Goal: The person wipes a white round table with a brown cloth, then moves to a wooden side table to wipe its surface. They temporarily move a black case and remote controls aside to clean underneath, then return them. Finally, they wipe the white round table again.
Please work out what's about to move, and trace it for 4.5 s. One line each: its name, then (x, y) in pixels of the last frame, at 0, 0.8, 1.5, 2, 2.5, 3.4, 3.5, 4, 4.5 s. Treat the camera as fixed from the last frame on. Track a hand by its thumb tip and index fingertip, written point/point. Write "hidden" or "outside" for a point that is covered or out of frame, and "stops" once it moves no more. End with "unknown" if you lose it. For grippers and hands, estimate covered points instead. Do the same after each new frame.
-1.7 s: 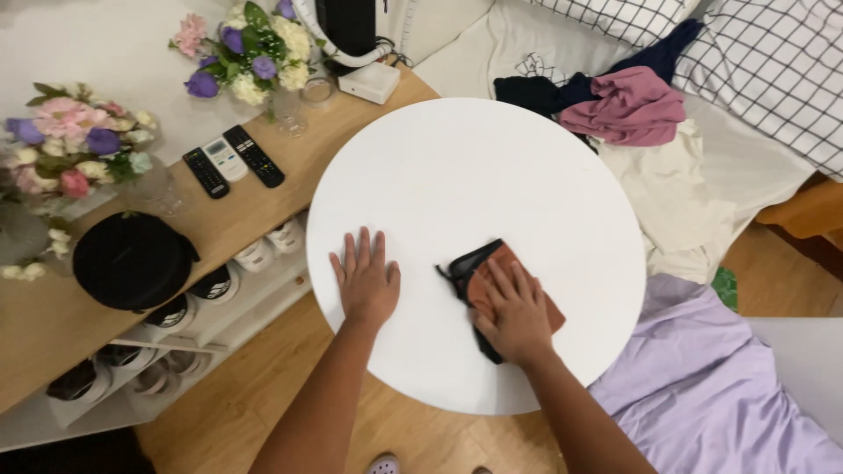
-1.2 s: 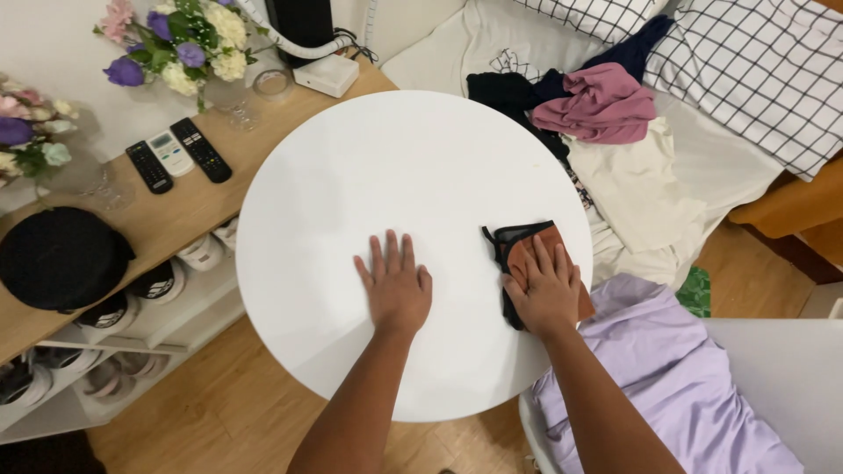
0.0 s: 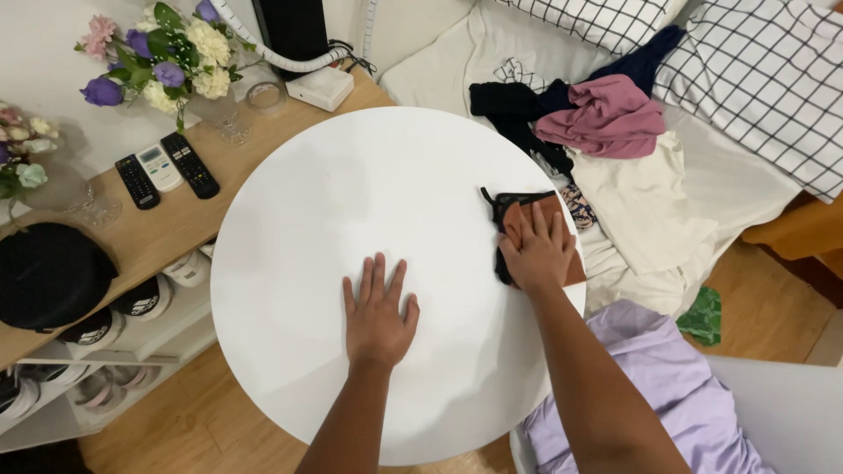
brown cloth with black trim: (537, 238) (543, 206) (454, 274) (521, 323) (546, 309) (457, 372) (458, 370) (357, 369) (305, 357)
left hand: (412, 298)/(399, 262) (413, 293)/(401, 259) (410, 292)/(393, 266) (410, 293)/(391, 262) (399, 292)/(383, 267) (349, 345)/(359, 325) (328, 353)/(337, 331) (271, 360)/(263, 315) (248, 333)/(247, 295)
right hand: (500, 239)/(520, 211) (503, 207)/(524, 182) (418, 290)/(427, 253) (483, 326)/(504, 288) (509, 317)/(526, 281) (421, 387)/(428, 340) (421, 384)/(432, 336) (312, 370)/(346, 328) (260, 380)/(284, 332)

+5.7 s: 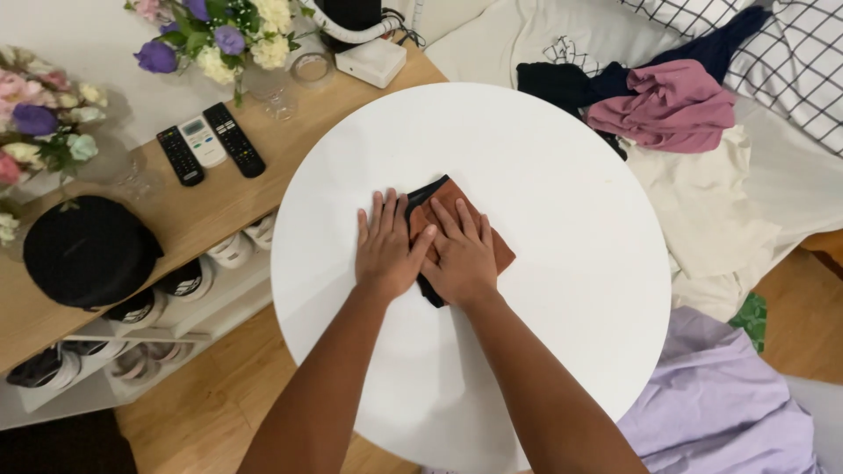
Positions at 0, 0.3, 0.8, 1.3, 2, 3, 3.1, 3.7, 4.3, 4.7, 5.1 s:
brown cloth with black trim: (454, 237) (455, 220) (444, 193) (457, 254) (414, 290) (152, 342) (136, 341) outside outside outside outside
left hand: (432, 226)/(396, 195) (424, 214)/(395, 186) (415, 216)/(385, 186) (406, 222)/(390, 216) (405, 280)/(391, 268) (158, 329)/(159, 297) (141, 329)/(135, 302) outside outside outside (17, 393)/outside
right hand: (412, 250)/(422, 221) (412, 230)/(418, 203) (408, 211)/(412, 170) (416, 266)/(436, 223) (429, 252)/(432, 245) (219, 330)/(219, 270) (196, 330)/(184, 276) (87, 371)/(28, 344) (2, 378)/outside (24, 397)/outside (38, 380)/(12, 357)

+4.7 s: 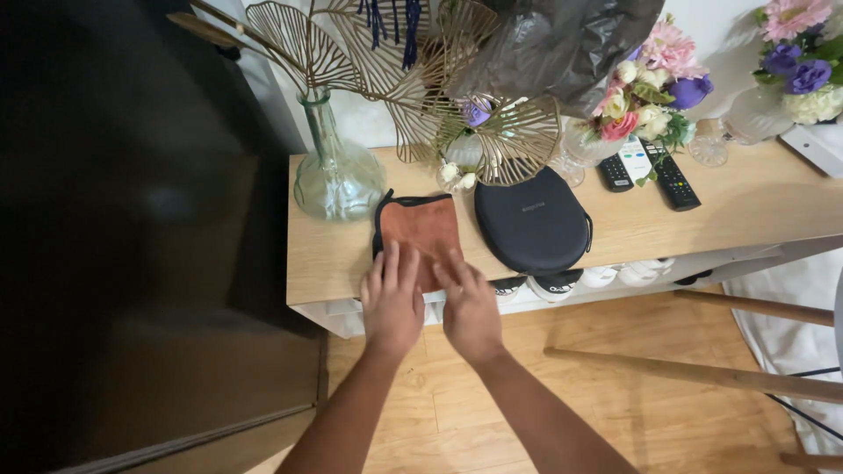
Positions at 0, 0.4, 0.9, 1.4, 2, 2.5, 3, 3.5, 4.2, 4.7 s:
brown cloth with black trim: (419, 241) (420, 234) (424, 220) (425, 237) stops
round black zip case: (531, 217) (531, 217) (531, 217) (533, 206) (535, 200) (531, 196) (535, 192) (524, 200) stops
left hand: (416, 288)/(410, 249) (423, 290)/(423, 249) (431, 269)/(428, 235) (531, 265)/(522, 226) (537, 261)/(530, 215) (538, 256)/(527, 212) (537, 259)/(531, 207) (552, 251)/(546, 211) (756, 332)/(706, 268) outside
right hand: (452, 300)/(437, 264) (449, 288)/(439, 257) (455, 271)/(440, 243) (548, 255)/(559, 216) (539, 247)/(551, 214) (536, 243)/(548, 211) (540, 240)/(551, 208) (561, 263)/(565, 225) (770, 360)/(792, 295) outside

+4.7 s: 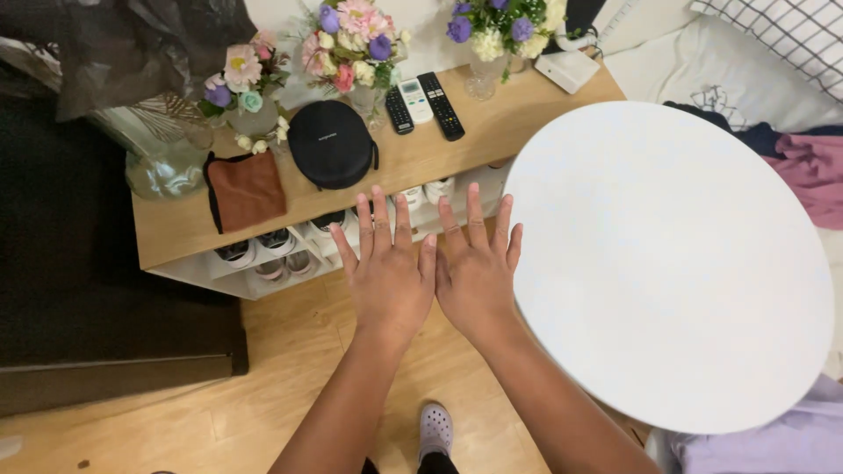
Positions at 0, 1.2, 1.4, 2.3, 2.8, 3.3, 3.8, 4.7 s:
left hand: (430, 240)/(398, 198) (521, 272)/(502, 213) (550, 286)/(535, 225) (749, 341)/(719, 272) (771, 312)/(755, 243) (820, 280)/(808, 211) outside outside
right hand: (433, 251)/(444, 204) (515, 294)/(555, 245) (541, 305)/(586, 260) (721, 351)/(770, 300) (735, 328)/(788, 281) (774, 301)/(828, 249) outside outside

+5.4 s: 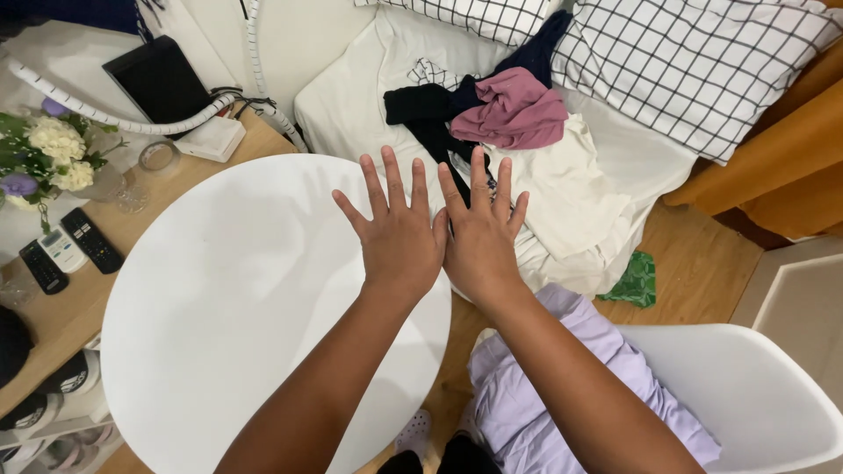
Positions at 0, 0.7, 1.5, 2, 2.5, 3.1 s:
left hand: (443, 214)/(414, 162) (499, 189)/(466, 140) (438, 156)/(410, 109) (429, 154)/(406, 111) (453, 135)/(430, 92) (514, 113)/(489, 60)
right hand: (443, 217)/(442, 167) (499, 194)/(493, 145) (439, 161)/(456, 114) (431, 164)/(448, 116) (454, 141)/(469, 92) (514, 122)/(542, 62)

